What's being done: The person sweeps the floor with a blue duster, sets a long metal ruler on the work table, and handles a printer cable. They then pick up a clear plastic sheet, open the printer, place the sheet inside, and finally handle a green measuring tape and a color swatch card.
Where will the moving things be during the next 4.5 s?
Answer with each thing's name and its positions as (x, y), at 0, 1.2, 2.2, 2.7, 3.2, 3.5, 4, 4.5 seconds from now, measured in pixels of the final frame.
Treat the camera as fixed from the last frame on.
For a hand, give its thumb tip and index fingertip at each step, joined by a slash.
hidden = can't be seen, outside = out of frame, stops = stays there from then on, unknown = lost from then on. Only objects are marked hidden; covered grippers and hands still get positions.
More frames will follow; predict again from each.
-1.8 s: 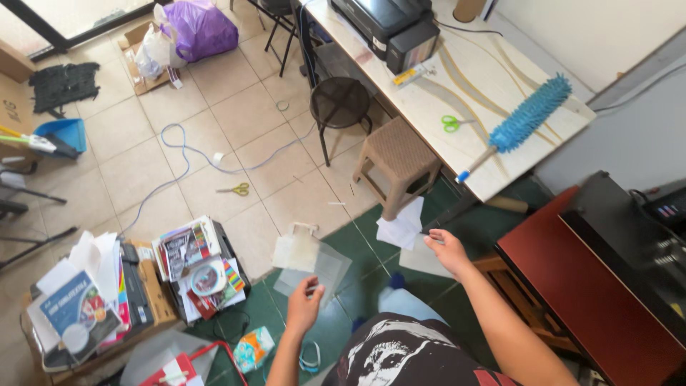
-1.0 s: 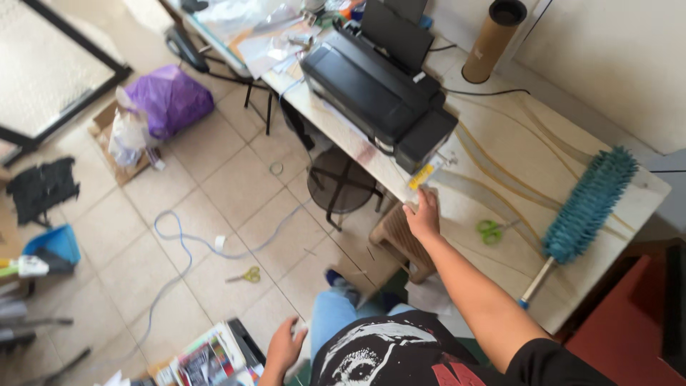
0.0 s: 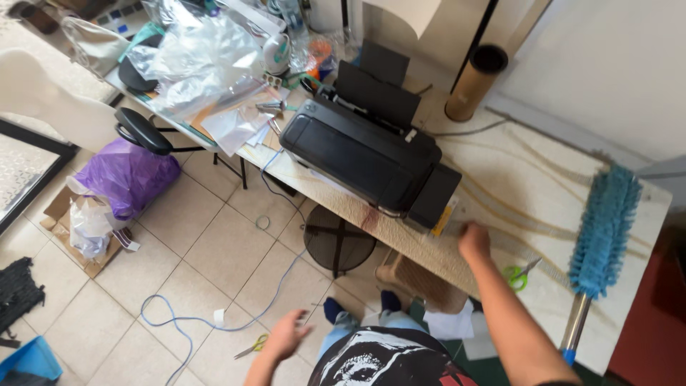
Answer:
blue microfiber duster: (601, 241) (601, 241) (596, 241) (417, 178) (323, 155) (346, 191) (396, 202) (383, 126)
left hand: (311, 324)/(305, 309) (297, 143)/(290, 124) (452, 323)/(456, 314) (350, 231)/(353, 209) (274, 218)/(275, 214) (274, 219)/(279, 210) (336, 249)/(343, 226) (352, 223)/(346, 201)
right hand: (462, 225)/(462, 224) (405, 283)/(414, 281) (542, 317)/(550, 323) (386, 269)/(400, 240) (393, 233)/(405, 205) (398, 235)/(408, 207) (408, 240)/(414, 219) (382, 281)/(388, 257)

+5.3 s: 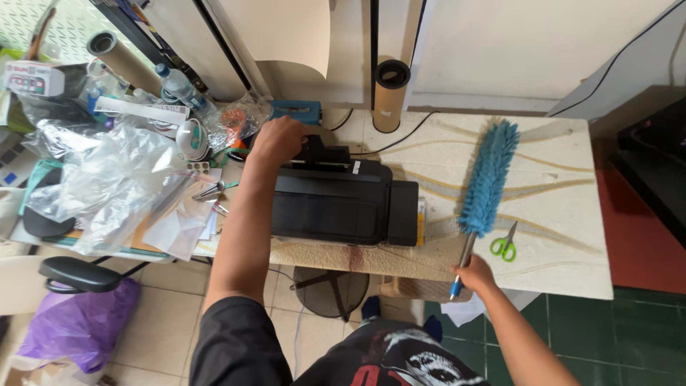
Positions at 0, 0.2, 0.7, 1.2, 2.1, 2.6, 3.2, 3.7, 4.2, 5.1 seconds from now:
black power cable: (405, 137) (405, 137) (405, 137) (405, 137) (405, 137) (405, 137) (405, 137) outside (616, 11) (632, 16)
black printer paper support: (319, 150) (324, 153) (327, 163) (330, 163) hidden hidden hidden hidden hidden hidden
left hand: (304, 137)/(308, 135) (307, 135)/(306, 139) (316, 156)/(326, 150) (333, 180)/(318, 147) (554, 289)/(545, 269) (599, 239)/(593, 210) outside outside outside outside
right hand: (451, 267)/(461, 261) (444, 243)/(468, 223) (449, 258)/(467, 241) (456, 283)/(472, 268) (655, 317)/(653, 306) (637, 234)/(628, 218) outside outside outside outside

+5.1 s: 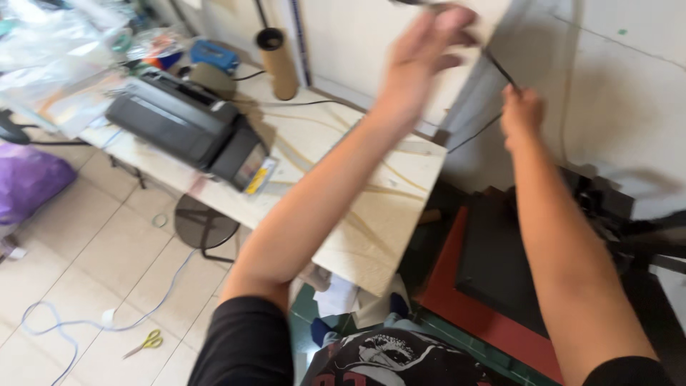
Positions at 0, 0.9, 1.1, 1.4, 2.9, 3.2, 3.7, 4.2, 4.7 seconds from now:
black power cable: (498, 66) (480, 198) (445, 148) (165, 200) (245, 245) (272, 216) (277, 196) (254, 182) (271, 170)
left hand: (445, 36)/(463, 36) (401, 226)/(399, 222) (363, 199)/(364, 208) (76, 262)/(85, 259) (141, 223)/(153, 216) (170, 198)/(183, 211) (237, 161)/(239, 167) (133, 113)/(142, 111) (221, 108)/(218, 126)
right hand: (498, 78)/(498, 90) (486, 111)/(482, 100) (426, 77)/(418, 62) (298, 111)/(299, 106) (202, 259)/(197, 253) (229, 179)/(228, 175) (234, 177)/(234, 174) (211, 161)/(212, 152) (218, 117)/(220, 105)

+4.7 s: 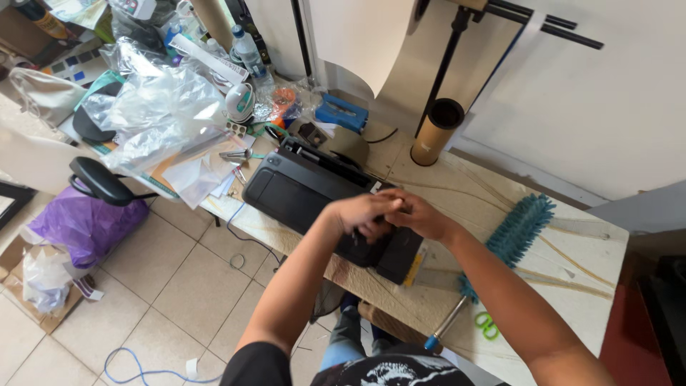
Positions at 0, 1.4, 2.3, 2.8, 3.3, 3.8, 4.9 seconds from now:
black power cable: (375, 223) (338, 208) (371, 217) (375, 216) (373, 216) (381, 218) (389, 225)
left hand: (394, 198)/(386, 217) (338, 205)/(330, 194) (374, 229)/(350, 190) (381, 235)/(362, 194) (385, 237)/(355, 192) (382, 231)/(365, 195) (387, 205)/(378, 196)
right hand: (391, 210)/(386, 191) (338, 216)/(335, 194) (385, 215)/(394, 190) (381, 218)/(388, 191) (403, 216)/(406, 196) (422, 232)/(431, 223) (403, 209)/(398, 207)

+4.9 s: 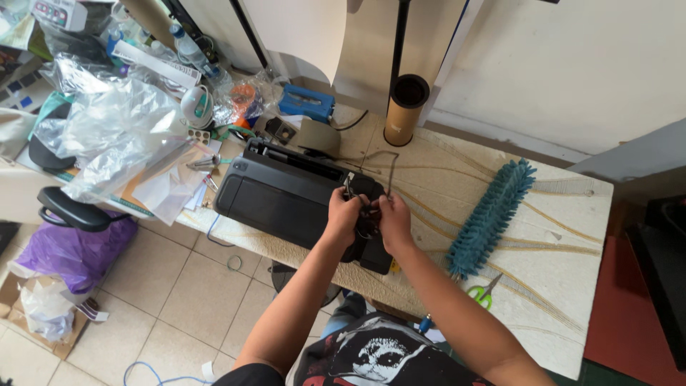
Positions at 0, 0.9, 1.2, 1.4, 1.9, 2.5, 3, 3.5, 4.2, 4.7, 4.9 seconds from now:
black power cable: (369, 214) (362, 149) (371, 149) (379, 141) (354, 153) (358, 148) (355, 145) (355, 138) stops
brown packing tape roll: (318, 138) (318, 138) (318, 138) (318, 138) (326, 142) (321, 149) (329, 155) (313, 137) stops
left hand: (364, 194)/(355, 186) (364, 170)/(349, 131) (367, 159)/(366, 137) (371, 177)/(372, 151) (316, 158)/(327, 133) (301, 161)/(324, 133) (321, 163)/(336, 139) (292, 131)/(297, 113) (262, 335)/(263, 327) (196, 326)/(196, 316) (168, 324)/(168, 314)
right hand: (382, 195)/(378, 194) (369, 164)/(391, 148) (377, 165)/(382, 162) (380, 164)/(377, 153) (363, 178)/(365, 175) (352, 181)/(349, 166) (364, 165)/(364, 155) (434, 210)/(436, 199) (355, 264)/(353, 252) (252, 287)/(253, 273) (246, 290)/(248, 275)

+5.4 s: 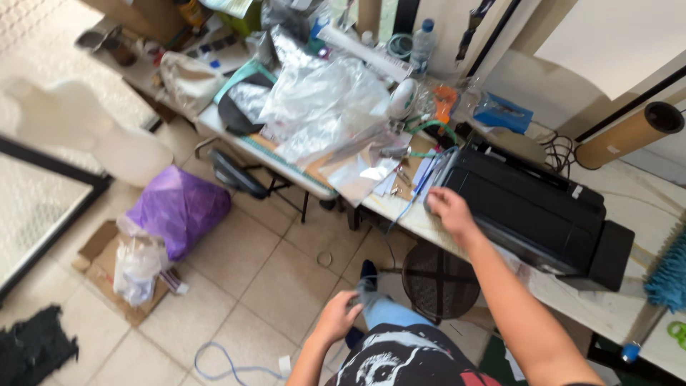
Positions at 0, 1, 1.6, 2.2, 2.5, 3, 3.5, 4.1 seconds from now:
small clear plastic wrapper: hidden (428, 167) (249, 232) hidden hidden hidden hidden hidden
clear plastic sleeve with pink strip: (362, 169) (362, 169) (362, 169) (369, 174) (369, 165) (360, 165) (485, 196) (490, 202)
left hand: (360, 307)/(356, 294) (406, 188)/(403, 170) (260, 240)/(251, 237) (355, 167)/(350, 154) (348, 159)/(350, 159) (347, 133)/(356, 132) (457, 194)/(454, 186) (454, 230)/(457, 214)
right hand: (431, 197)/(428, 191) (442, 187)/(450, 176) (390, 234)/(396, 229) (361, 206)/(362, 207) (360, 198)/(361, 198) (370, 200)/(385, 193) (506, 228)/(509, 235) (490, 243)/(492, 243)

